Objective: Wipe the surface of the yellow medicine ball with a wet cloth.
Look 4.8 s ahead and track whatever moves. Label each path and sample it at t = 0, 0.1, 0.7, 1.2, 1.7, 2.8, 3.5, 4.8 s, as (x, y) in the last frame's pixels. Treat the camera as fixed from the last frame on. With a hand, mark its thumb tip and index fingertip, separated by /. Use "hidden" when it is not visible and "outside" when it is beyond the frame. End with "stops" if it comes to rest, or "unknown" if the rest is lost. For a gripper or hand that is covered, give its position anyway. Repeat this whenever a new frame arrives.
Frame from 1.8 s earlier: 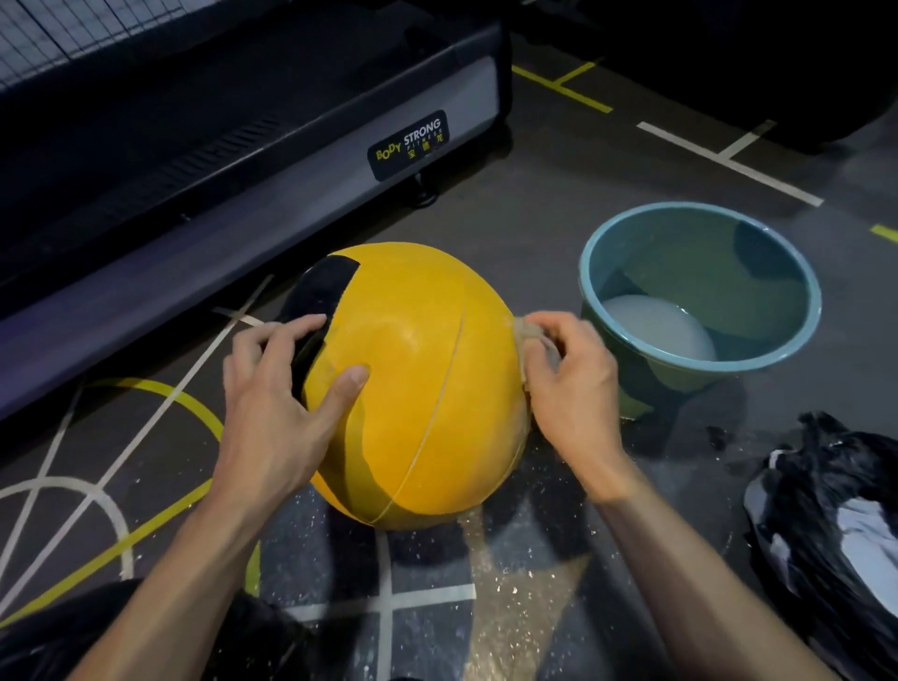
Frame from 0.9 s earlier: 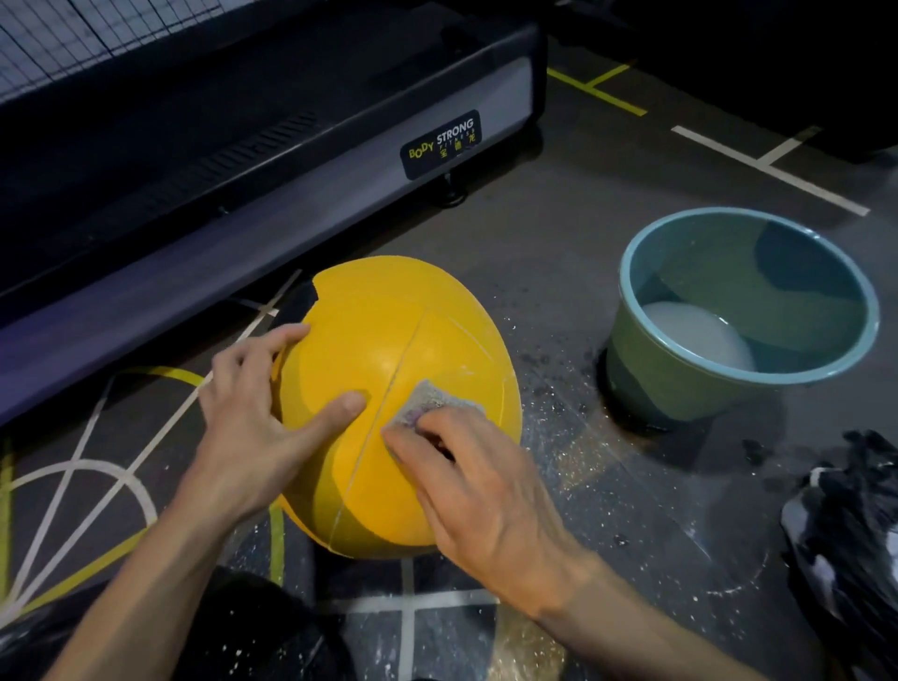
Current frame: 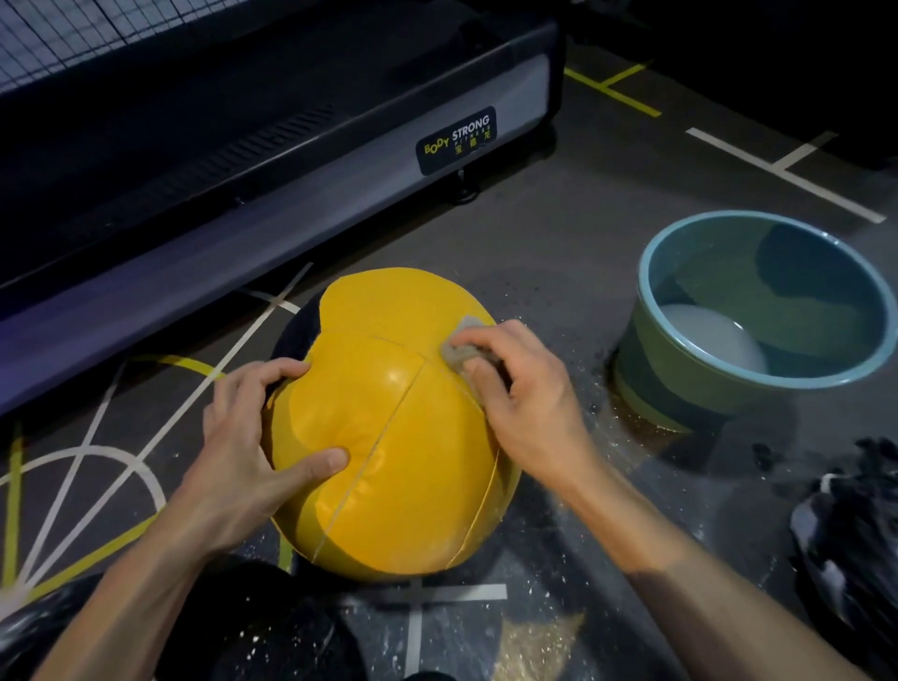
yellow and black medicine ball: (393, 423) (397, 423) (405, 424) (409, 429) (414, 401) (463, 347) (491, 332) (484, 385)
grey and purple cloth: (466, 347) (514, 341) (484, 302) (514, 316) (524, 352) (567, 328) (620, 327) (604, 506)
left hand: (349, 471)/(313, 364) (351, 470)/(314, 366) (359, 476)/(330, 366) (359, 486)/(336, 371) (388, 402)/(362, 315) (467, 278)/(417, 219) (512, 254)/(449, 202) (472, 223)/(449, 229)
right hand: (475, 355)/(460, 341) (510, 322)/(500, 317) (490, 306)/(476, 299) (526, 323)/(514, 310) (530, 382)/(522, 362) (592, 332)/(578, 314) (629, 356)/(616, 338) (617, 463)/(612, 449)

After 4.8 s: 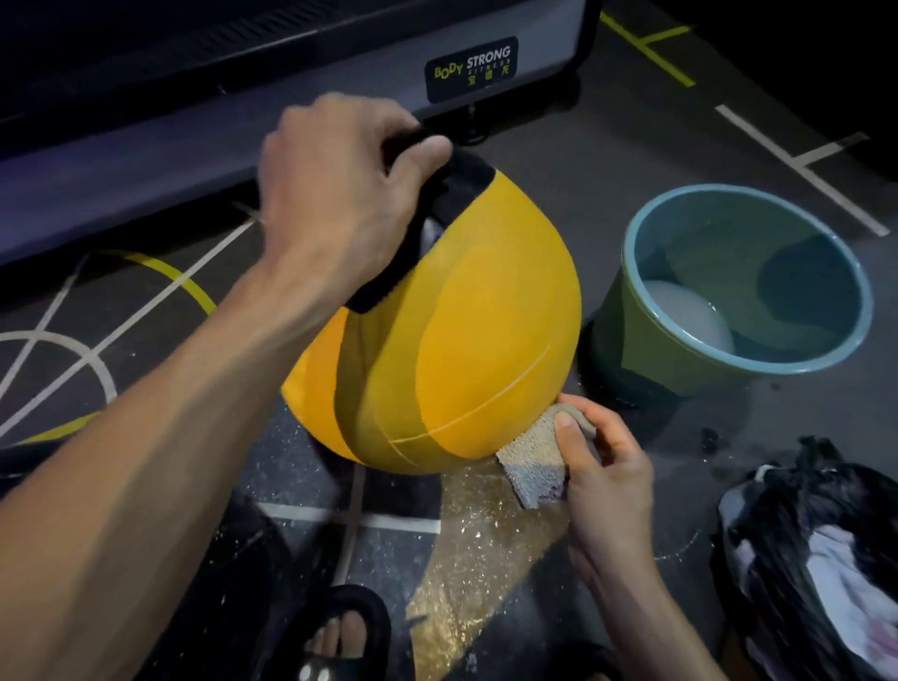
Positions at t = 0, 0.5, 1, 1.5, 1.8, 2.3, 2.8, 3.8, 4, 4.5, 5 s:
yellow and black medicine ball: (438, 312) (465, 315) (472, 286) (484, 275) (475, 274) (474, 268) (470, 269) (467, 282) (465, 283) (455, 301) (445, 281)
grey and purple cloth: (540, 455) (565, 442) (571, 337) (513, 310) (458, 325) (418, 316) (401, 286) (387, 340) (395, 341) (411, 367) (461, 244)
left hand: (446, 125)/(426, 136) (416, 347)/(431, 253) (426, 263)/(430, 195) (467, 242)/(457, 183) (457, 241)/(446, 183) (461, 241)/(446, 189) (404, 170)/(438, 196) (382, 178)/(427, 218) (381, 182)/(427, 222) (371, 264)/(414, 267) (391, 297)/(388, 246)
right hand: (561, 416)/(559, 401) (582, 411)/(585, 403) (560, 326)/(564, 321) (489, 333)/(487, 315) (459, 355)/(444, 346) (427, 334)/(414, 335) (418, 318)/(397, 307) (388, 380)/(382, 376) (405, 380)/(387, 371) (413, 406)/(389, 395) (481, 282)/(449, 261)

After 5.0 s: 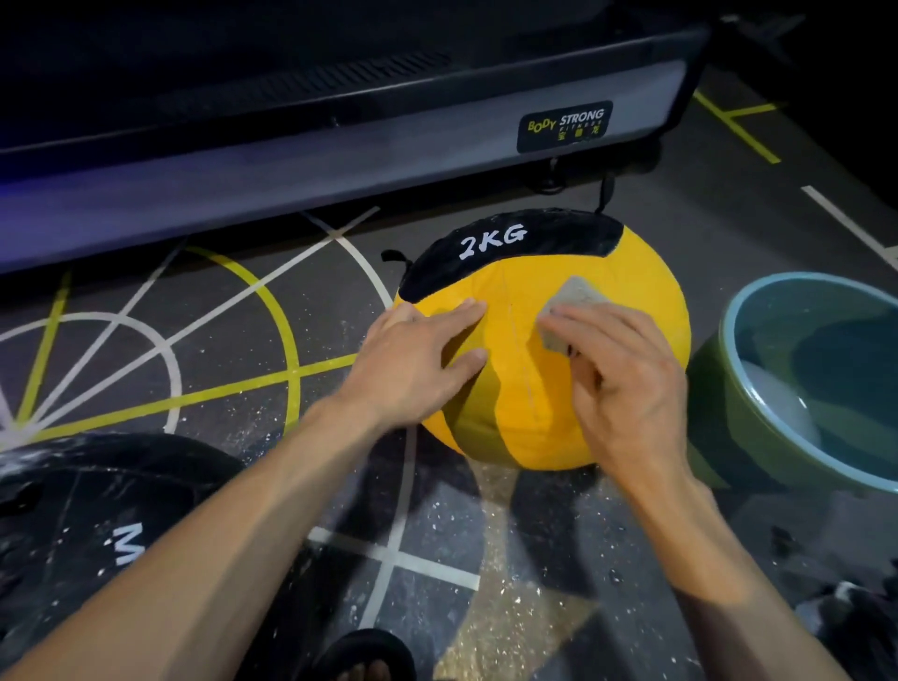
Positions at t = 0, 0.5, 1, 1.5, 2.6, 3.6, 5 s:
yellow and black medicine ball: (540, 337) (560, 299) (559, 257) (557, 249) (552, 263) (500, 281) (559, 258)
grey and purple cloth: (568, 306) (634, 329) (591, 211) (506, 242) (582, 260) (623, 295) (557, 238)
left hand: (484, 346)/(486, 294) (508, 272)/(492, 214) (495, 231)/(483, 190) (491, 209)/(490, 186) (450, 187)/(479, 207) (350, 228)/(391, 263) (494, 203)/(478, 170)
right hand: (584, 347)/(553, 321) (623, 374)/(623, 327) (617, 250)/(583, 237) (523, 286)/(496, 272) (621, 260)/(588, 231) (638, 275)/(617, 249) (563, 259)/(551, 268)

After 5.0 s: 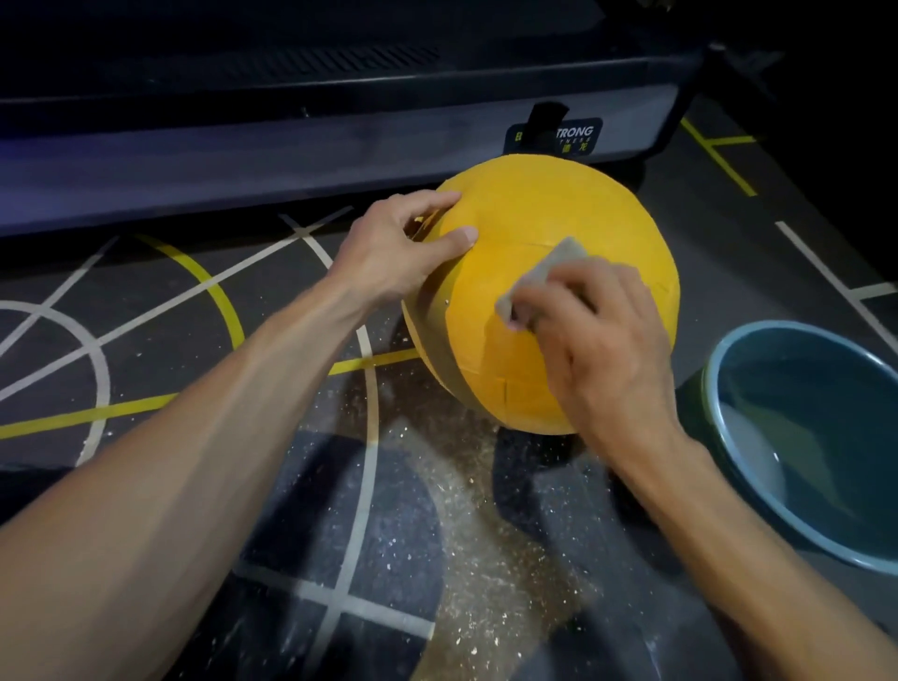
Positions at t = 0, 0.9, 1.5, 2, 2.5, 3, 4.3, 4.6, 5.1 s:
yellow and black medicine ball: (542, 292) (557, 280) (567, 281) (569, 288) (573, 293) (562, 320) (449, 340) (461, 331) (483, 355)
grey and purple cloth: (542, 277) (504, 388) (509, 290) (505, 285) (454, 450) (596, 378) (581, 445) (601, 423) (639, 425)
left hand: (475, 227)/(458, 186) (485, 182)/(489, 192) (449, 162)/(496, 197) (434, 152)/(494, 204) (440, 156)/(499, 205) (392, 209)/(447, 241) (549, 212)/(534, 221) (396, 244)/(411, 215) (414, 346)/(451, 299)
right hand: (547, 301)/(533, 309) (512, 441)/(485, 436) (490, 365)/(464, 344) (527, 248)/(507, 229) (498, 463)/(455, 450) (628, 360)/(608, 328) (591, 436)/(583, 400) (614, 407)/(605, 380) (638, 381)/(652, 361)

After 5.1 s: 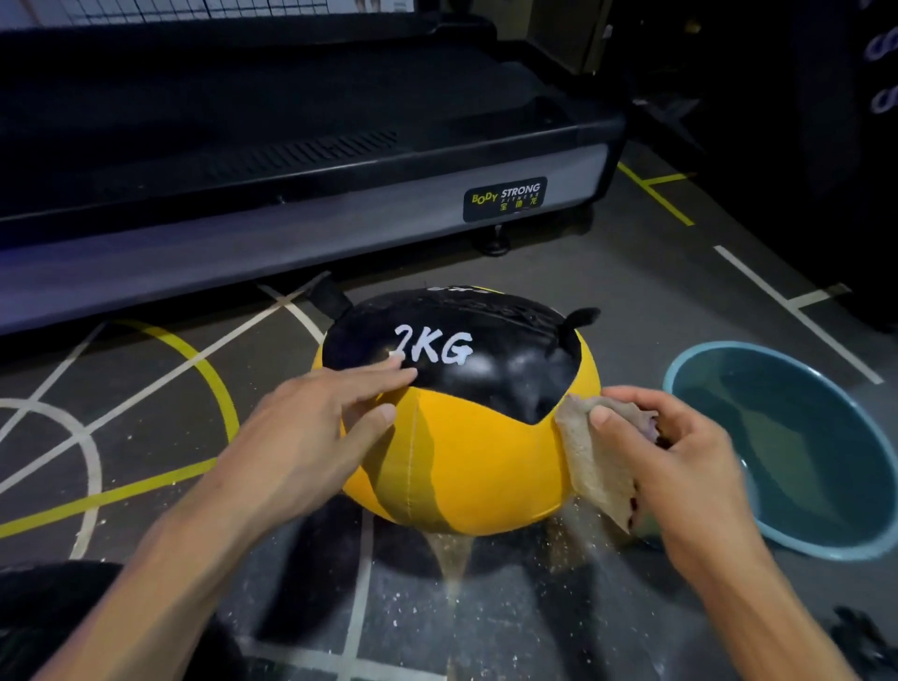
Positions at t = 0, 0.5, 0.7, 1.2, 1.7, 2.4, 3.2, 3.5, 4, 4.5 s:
yellow and black medicine ball: (457, 407) (494, 437) (501, 443) (497, 463) (492, 476) (466, 487) (464, 488) (465, 476) (492, 483) (517, 624)
grey and purple cloth: (600, 452) (594, 442) (588, 449) (571, 465) (552, 363) (432, 355) (449, 376) (517, 454) (578, 588) outside
left hand: (397, 406)/(425, 362) (442, 460)/(472, 418) (441, 458)/(470, 424) (459, 501)/(491, 465) (463, 550)/(512, 509) (462, 580)/(519, 544) (474, 561)/(528, 518) (466, 549)/(512, 508) (467, 520)/(504, 486) (563, 616)/(576, 607)
right hand: (595, 414)/(604, 394) (568, 419)/(564, 420) (504, 473)/(498, 468) (590, 426)/(579, 420) (548, 311)/(543, 312) (427, 337)/(417, 337) (431, 344)/(427, 350) (487, 394)/(477, 395) (587, 533)/(568, 530) (607, 595)/(569, 567)

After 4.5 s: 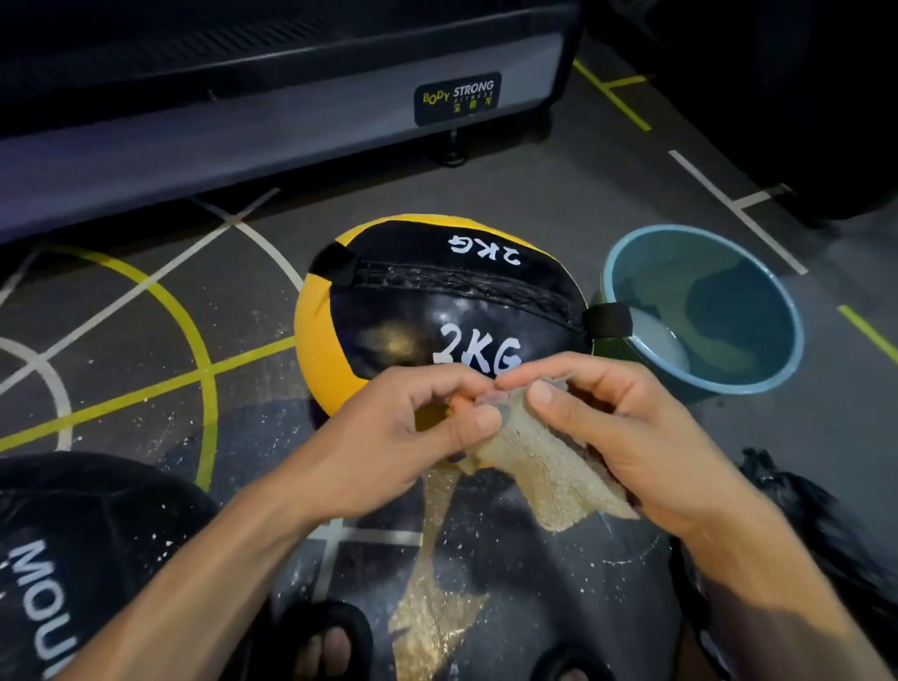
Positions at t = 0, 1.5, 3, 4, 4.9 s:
grey and purple cloth: (544, 458) (503, 452) (463, 541) (448, 472) (458, 462)
left hand: (499, 416)/(512, 414) (365, 324)/(406, 335) (446, 464)/(451, 480) (448, 426)/(481, 469) (447, 444)/(443, 450)
right hand: (535, 398)/(506, 385) (541, 398)/(504, 383) (498, 506)/(434, 497) (536, 401)/(481, 418) (508, 464)/(507, 397)

